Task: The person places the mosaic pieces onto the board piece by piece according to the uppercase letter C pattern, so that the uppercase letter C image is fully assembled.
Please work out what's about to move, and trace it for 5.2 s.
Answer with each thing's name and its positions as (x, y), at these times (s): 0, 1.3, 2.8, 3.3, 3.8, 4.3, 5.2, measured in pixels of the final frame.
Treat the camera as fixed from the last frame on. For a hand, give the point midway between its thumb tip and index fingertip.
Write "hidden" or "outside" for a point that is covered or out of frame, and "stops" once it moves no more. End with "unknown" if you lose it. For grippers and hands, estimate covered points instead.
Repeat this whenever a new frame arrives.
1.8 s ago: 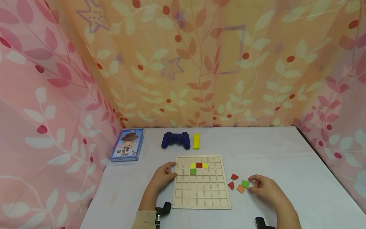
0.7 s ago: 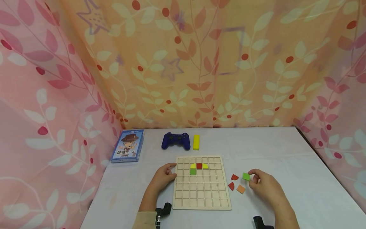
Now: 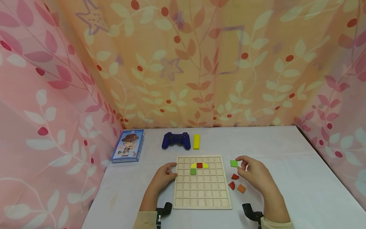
green square mosaic tile: (234, 163) (194, 168) (194, 179) stops
right hand: (238, 166) (197, 170) (196, 181) (196, 181) (201, 176) (215, 171) (232, 176)

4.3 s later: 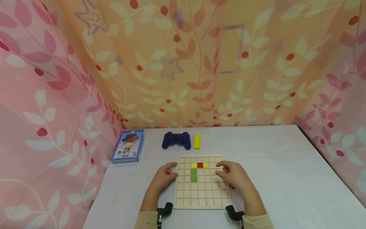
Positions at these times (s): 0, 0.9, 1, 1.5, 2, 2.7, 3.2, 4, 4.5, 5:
red quarter-circle mosaic tile: (236, 176) (236, 176) (236, 176) (235, 175) (235, 175) (231, 166) (219, 165) (199, 175) (194, 182) (194, 186)
right hand: (216, 171) (233, 176) (233, 176) (234, 177) (234, 178) (230, 169) (220, 168) (199, 177) (195, 184) (195, 189)

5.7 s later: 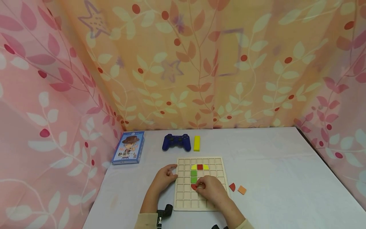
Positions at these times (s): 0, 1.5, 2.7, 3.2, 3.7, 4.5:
orange square mosaic tile: (242, 190) hidden (241, 190) (241, 188) (239, 185) (225, 170)
right hand: (195, 190) (233, 186) (245, 195) (242, 193) (241, 189) (226, 173)

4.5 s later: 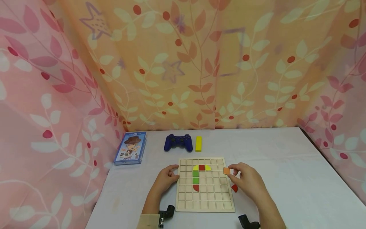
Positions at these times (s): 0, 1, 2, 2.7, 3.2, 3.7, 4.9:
orange square mosaic tile: (226, 171) (203, 182) (203, 188) stops
right hand: (228, 174) (204, 184) (204, 191) (204, 186) (209, 181) (220, 176) (236, 190)

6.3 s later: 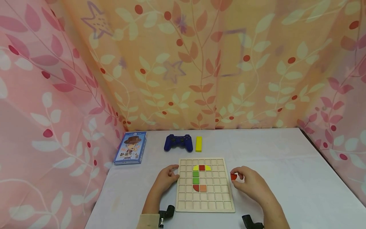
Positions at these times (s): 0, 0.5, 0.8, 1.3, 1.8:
red quarter-circle mosaic tile: (234, 177) (221, 176) (214, 180) (211, 187) (209, 188)
right hand: (232, 179) (218, 179) (211, 184) (209, 191) (207, 191)

